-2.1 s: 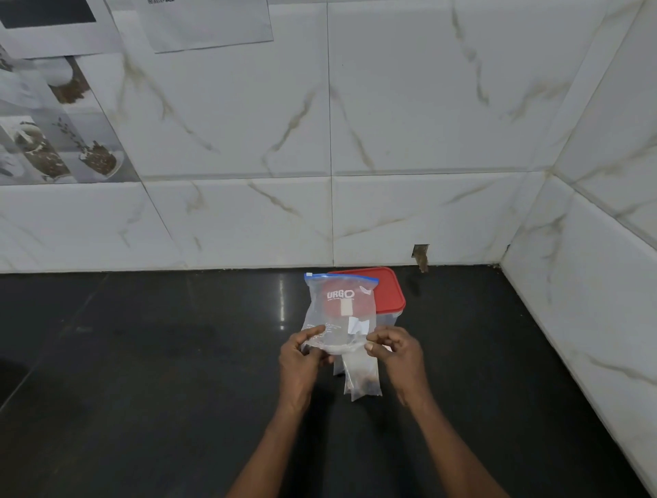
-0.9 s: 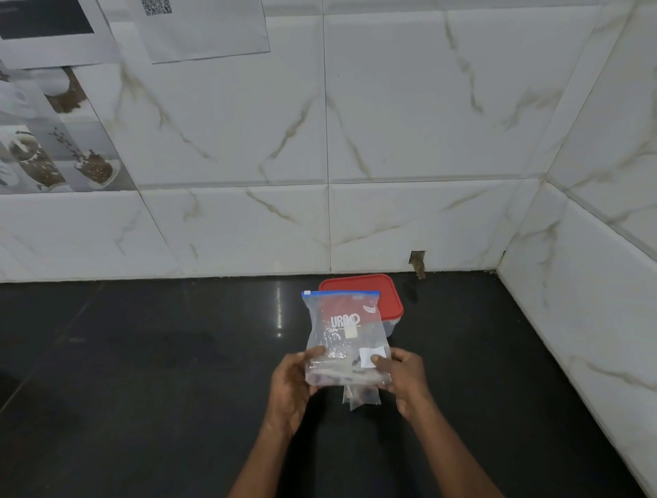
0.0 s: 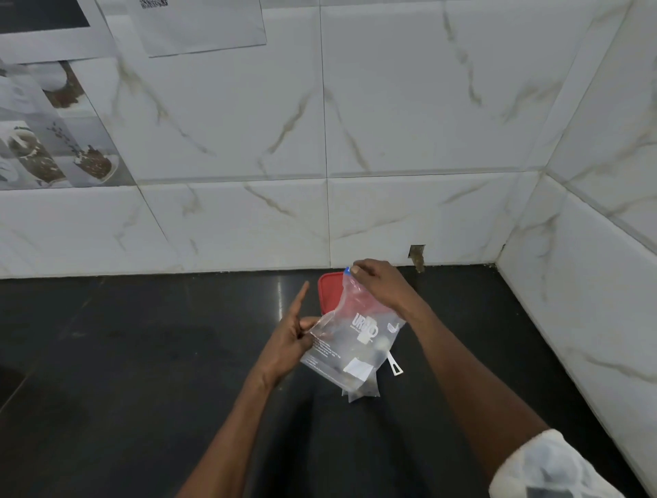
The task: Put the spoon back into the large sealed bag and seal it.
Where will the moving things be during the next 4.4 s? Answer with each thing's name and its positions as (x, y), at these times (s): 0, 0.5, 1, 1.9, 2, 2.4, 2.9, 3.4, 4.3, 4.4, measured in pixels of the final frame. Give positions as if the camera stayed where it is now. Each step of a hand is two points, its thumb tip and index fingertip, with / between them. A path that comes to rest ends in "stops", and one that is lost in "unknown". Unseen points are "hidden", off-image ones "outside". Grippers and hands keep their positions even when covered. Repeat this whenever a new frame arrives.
large clear zip bag with blue seal: (352, 335) (355, 326) (336, 324) (332, 324) (337, 325) (342, 327) (352, 329) (352, 332) (356, 331) (357, 330)
left hand: (314, 341)/(304, 284) (320, 349)/(326, 343) (309, 343)/(311, 344) (327, 376)/(328, 373) (322, 369)/(329, 371) (337, 373)/(333, 361) (322, 357)/(322, 356) (323, 366)/(317, 361) (332, 334)/(333, 331) (333, 337)/(334, 328)
right hand: (353, 271)/(350, 275) (353, 260)/(364, 239) (369, 348)/(370, 353) (381, 314)/(383, 316) (381, 316)/(383, 318) (357, 342)/(359, 344) (366, 361)/(368, 354) (369, 362)/(371, 353) (371, 341)/(371, 328) (371, 335)/(371, 322)

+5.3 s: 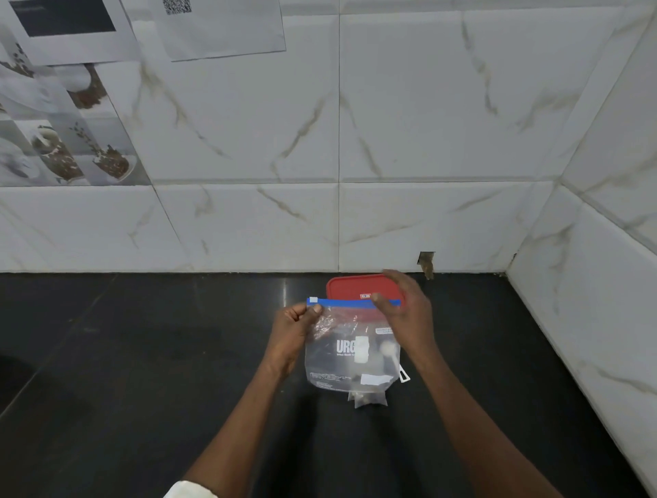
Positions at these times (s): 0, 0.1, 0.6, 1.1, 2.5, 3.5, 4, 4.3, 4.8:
large clear zip bag with blue seal: (353, 346) (356, 349) (356, 355) (353, 346) (292, 317) stops
left hand: (322, 308)/(329, 312) (326, 307)/(336, 310) (323, 306)/(333, 319) (311, 306)/(325, 309) (272, 288)/(272, 284) (310, 307)/(300, 296) (325, 325)/(312, 303) (327, 325)/(313, 302) (324, 316)/(314, 295)
right hand: (364, 297)/(370, 279) (335, 297)/(335, 286) (325, 297)/(325, 297) (395, 296)/(397, 295) (323, 354)/(316, 351) (324, 346)/(324, 336) (305, 380)/(315, 353) (315, 374)/(319, 370) (315, 377)/(321, 356)

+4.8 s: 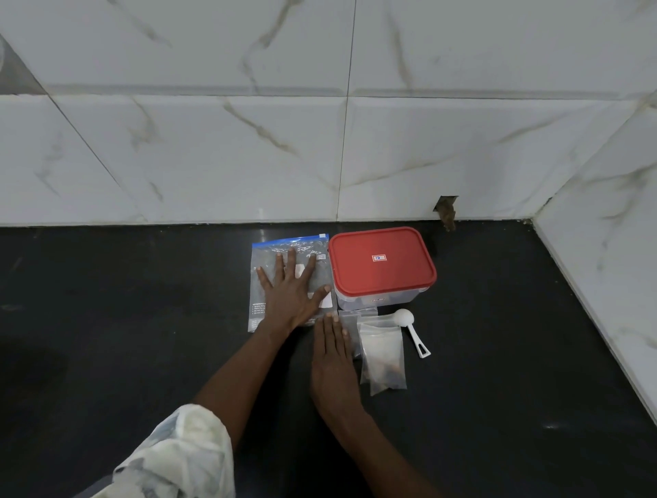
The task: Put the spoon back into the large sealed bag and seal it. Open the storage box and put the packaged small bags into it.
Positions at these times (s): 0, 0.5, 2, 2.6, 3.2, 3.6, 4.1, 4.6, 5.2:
red box lid: (381, 260) (381, 260) (307, 350) (297, 366) (291, 369) stops
small clear packaged bag: (383, 355) (383, 355) (383, 355) (382, 352) (375, 346) (382, 344) (395, 339) (399, 327) (392, 269)
left hand: (327, 283)/(310, 255) (325, 253)/(326, 245) (256, 355)/(250, 347) (251, 368)/(241, 364) (366, 357)/(356, 337) (388, 361)/(365, 314) (393, 326)/(392, 344) (401, 327)/(398, 321) (388, 270)/(381, 271)
right hand: (321, 363)/(325, 332) (441, 278)/(445, 260) (376, 348)/(355, 334) (403, 354)/(399, 349) (392, 352)/(394, 346) (405, 346)/(405, 347) (414, 326)/(414, 325) (417, 306)/(418, 318) (437, 268)/(443, 253)

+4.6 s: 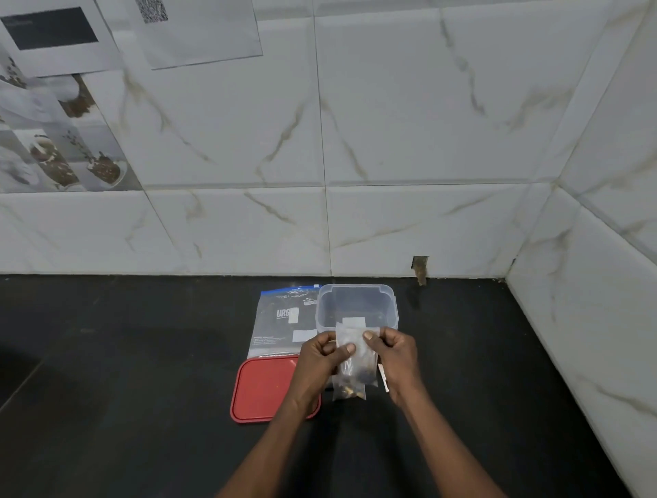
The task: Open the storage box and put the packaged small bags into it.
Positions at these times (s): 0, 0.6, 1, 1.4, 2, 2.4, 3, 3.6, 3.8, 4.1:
small clear packaged bag: (356, 354) (368, 312) (372, 320) (371, 320) (365, 317) stops
small clear bags with brown pieces: (350, 391) (350, 391) (350, 391) (350, 391) (345, 378) (356, 383) (348, 379) (343, 372) (343, 367) (341, 358)
left hand: (351, 350)/(352, 346) (363, 313)/(356, 314) (367, 316)/(356, 319) (355, 316)/(351, 312) (309, 359)/(313, 350) (325, 362)/(325, 352) (338, 362)/(337, 361) (329, 355)/(333, 354) (329, 348)/(333, 348) (328, 337)/(330, 343)
right hand: (366, 334)/(365, 343) (396, 311)/(405, 300) (401, 318)/(395, 314) (398, 316)/(396, 311) (358, 367)/(359, 367) (367, 374)/(366, 377) (356, 373)/(353, 371) (348, 360)/(355, 341) (347, 352)/(347, 343) (345, 355)/(341, 355)

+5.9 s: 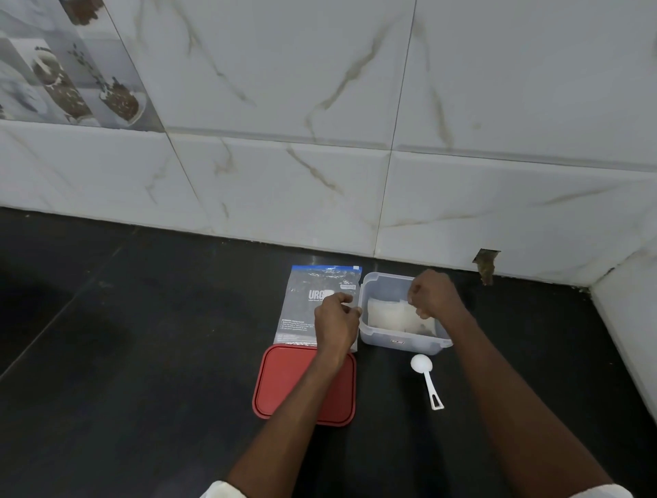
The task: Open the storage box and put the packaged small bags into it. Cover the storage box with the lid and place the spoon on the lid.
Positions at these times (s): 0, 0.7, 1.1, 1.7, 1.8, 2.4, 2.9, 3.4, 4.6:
red box lid: (303, 384) (303, 384) (303, 384) (303, 384) (312, 387) (388, 280) (412, 300) (409, 304) (407, 305)
small clear bags with brown pieces: (392, 315) (406, 320) (403, 319) (394, 319) (394, 319) (394, 319) hidden hidden hidden
left hand: (357, 309)/(349, 299) (392, 315)/(400, 305) (387, 320)/(386, 305) (260, 368)/(259, 371) (264, 376)/(266, 375) (320, 249)/(330, 283) (353, 306)/(368, 308) (359, 303)/(369, 298) (387, 290)/(382, 266)
right hand: (413, 305)/(413, 303) (412, 320)/(409, 308) (415, 316)/(415, 308) (358, 377)/(363, 381) (353, 382)/(357, 381) (459, 262)/(448, 275) (462, 316)/(460, 301) (462, 322)/(457, 309) (425, 299)/(437, 275)

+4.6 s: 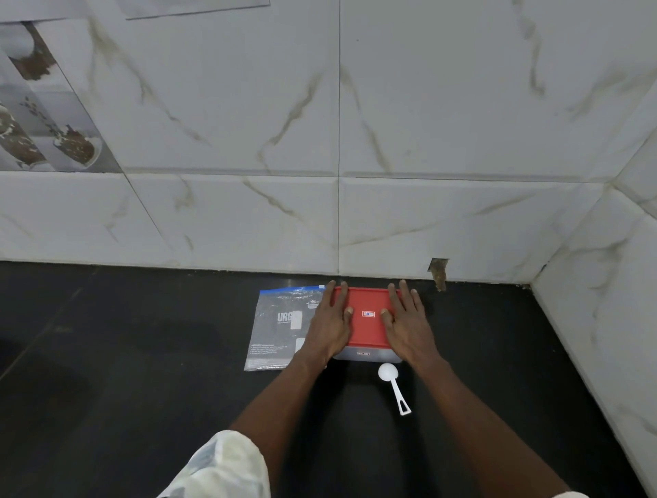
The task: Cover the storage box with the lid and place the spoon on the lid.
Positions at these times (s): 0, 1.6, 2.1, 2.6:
white plastic measuring spoon: (394, 386) (397, 316) (400, 308) (400, 308)
left hand: (349, 304)/(343, 282) (335, 353)/(349, 330) (335, 354)/(347, 332) (338, 344)/(349, 328)
right hand: (385, 308)/(394, 285) (400, 329)/(403, 340) (398, 318)/(407, 319) (396, 314)/(406, 322)

